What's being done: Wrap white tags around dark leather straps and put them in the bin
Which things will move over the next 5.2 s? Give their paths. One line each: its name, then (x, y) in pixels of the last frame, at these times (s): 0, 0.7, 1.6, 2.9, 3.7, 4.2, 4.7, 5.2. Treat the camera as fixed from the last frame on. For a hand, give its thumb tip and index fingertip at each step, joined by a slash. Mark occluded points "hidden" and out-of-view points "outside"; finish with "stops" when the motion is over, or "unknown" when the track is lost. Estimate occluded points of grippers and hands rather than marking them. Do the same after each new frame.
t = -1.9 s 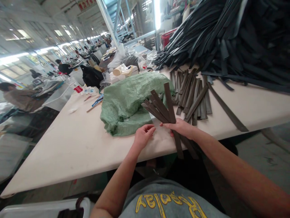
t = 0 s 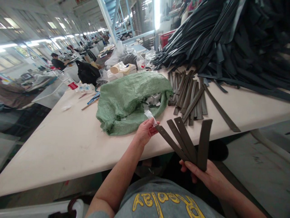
bunch of dark leather straps: (191, 148) (189, 147) (176, 138) (173, 131) (170, 129) (171, 123) (166, 129) (164, 127)
dark leather strap: (173, 145) (170, 143) (165, 140) (156, 133) (152, 132) (154, 133) (149, 134) (146, 131)
translucent white tag sleeve: (150, 117) (148, 116) (146, 119) (143, 113) (147, 127) (150, 130) (146, 129) (148, 133)
left hand: (153, 117)/(154, 122) (153, 119)/(152, 124) (150, 121)/(150, 125) (152, 123)/(155, 124) (141, 123)/(142, 127) (152, 133)/(152, 138) (140, 116)/(142, 116) (148, 130)/(152, 132)
right hand: (185, 161)/(181, 166) (183, 160)/(180, 166) (169, 154)/(166, 156) (163, 144)/(167, 155) (162, 141)/(160, 146) (160, 136)/(161, 143) (156, 141)/(155, 147) (152, 138)/(151, 140)

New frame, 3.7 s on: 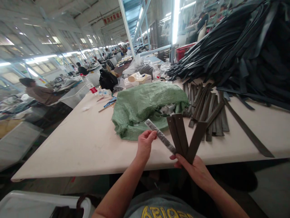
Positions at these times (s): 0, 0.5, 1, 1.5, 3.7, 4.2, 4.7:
bunch of dark leather straps: (185, 141) (187, 136) (180, 141) (179, 139) (202, 136) hidden hidden
dark leather strap: (166, 142) (168, 144) (163, 143) (160, 140) hidden hidden hidden
translucent white tag sleeve: (161, 136) (164, 140) (159, 138) (162, 142) hidden hidden hidden
left hand: (156, 132)/(156, 136) (167, 143)/(166, 148) (155, 125)/(156, 124) (163, 139)/(166, 142) (110, 132)/(106, 127) (104, 143)/(101, 137) (117, 142)/(116, 134)
right hand: (176, 152)/(173, 158) (175, 148)/(175, 155) (169, 152)/(168, 158) (166, 148)/(164, 150) (193, 139)/(189, 138) unknown

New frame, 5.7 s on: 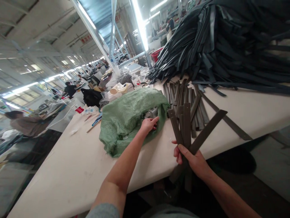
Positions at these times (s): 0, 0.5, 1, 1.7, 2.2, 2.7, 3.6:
bunch of dark leather straps: (188, 136) (188, 136) (188, 136) (188, 137) (183, 132) (161, 127) (181, 155)
translucent white tag sleeve: hidden hidden hidden hidden (151, 124) (153, 132) (146, 129)
left hand: (158, 118)/(158, 123) (152, 115)/(155, 121) (158, 117)/(154, 121) (156, 115)/(155, 115) (153, 130)/(151, 131) (163, 149)/(161, 146) (146, 128)/(150, 132)
right hand: (179, 144)/(173, 142) (179, 144)/(173, 142) (179, 144)/(173, 143) (179, 144)/(173, 144) (174, 142)/(169, 142) (157, 140)/(159, 139) (182, 174)/(188, 185)

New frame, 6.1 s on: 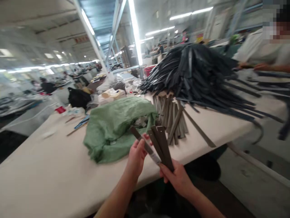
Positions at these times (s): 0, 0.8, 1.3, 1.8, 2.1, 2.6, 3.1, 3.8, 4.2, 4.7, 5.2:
bunch of dark leather straps: (163, 150) (131, 158) (145, 150) (157, 142) (164, 137) (166, 136) (167, 136) (153, 138) (159, 132) (175, 161) (169, 158)
dark leather strap: (149, 150) (112, 162) hidden hidden hidden hidden hidden hidden hidden hidden hidden
translucent white tag sleeve: (152, 154) (110, 165) hidden hidden hidden hidden hidden hidden hidden hidden hidden
translucent white tag sleeve: hidden hidden hidden hidden hidden hidden (141, 120) (143, 142) (147, 142) (140, 130) (142, 132)
left hand: (145, 139)/(147, 137) (115, 165)/(121, 160) unknown
right hand: (158, 163)/(161, 171) (128, 178)/(133, 181) unknown

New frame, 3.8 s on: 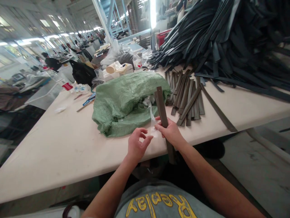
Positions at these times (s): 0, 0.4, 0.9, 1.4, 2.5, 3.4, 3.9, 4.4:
bunch of dark leather straps: (164, 118) (172, 112) (187, 143) (180, 139) (180, 136) (169, 139) (161, 141) (152, 139)
dark leather strap: hidden hidden (173, 137) (169, 137) (164, 131) (152, 135) (145, 137) (134, 139)
translucent white tag sleeve: (153, 121) (157, 121) (150, 109) (153, 111) (158, 118) (153, 136) (146, 139) (136, 143)
left hand: (150, 134)/(149, 133) (162, 129)/(162, 132) (152, 111)/(154, 114) (155, 112)/(157, 115) (164, 129)/(167, 132) (145, 122)/(146, 121) (142, 130)/(145, 129) (130, 134)/(133, 133)
right hand: (155, 125)/(156, 121) (165, 123)/(164, 119) (180, 152)/(176, 159) (174, 150)/(176, 160) (171, 145)/(173, 158) (160, 148)/(165, 160) (152, 151)/(156, 162) (145, 151)/(145, 157)

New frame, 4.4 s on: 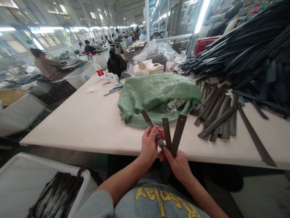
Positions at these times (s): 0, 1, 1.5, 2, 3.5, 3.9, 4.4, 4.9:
bunch of dark leather straps: (174, 140) (167, 122) hidden hidden (209, 147) (203, 156) (196, 148) (196, 146)
dark leather strap: (156, 134) (147, 145) (36, 161) hidden hidden hidden hidden hidden
translucent white tag sleeve: (159, 138) (146, 144) (34, 163) hidden hidden hidden hidden hidden
translucent white tag sleeve: hidden hidden hidden hidden (172, 119) (175, 119) (177, 121) (181, 127)
left hand: (156, 128)/(156, 129) (152, 146)/(151, 150) (38, 166)/(43, 162) (58, 149)/(54, 148) (172, 127)/(172, 130) (179, 129)/(176, 132) (182, 134)/(178, 136) (185, 136)/(184, 136)
right hand: (164, 148)/(161, 155) (159, 125)/(157, 128) unknown

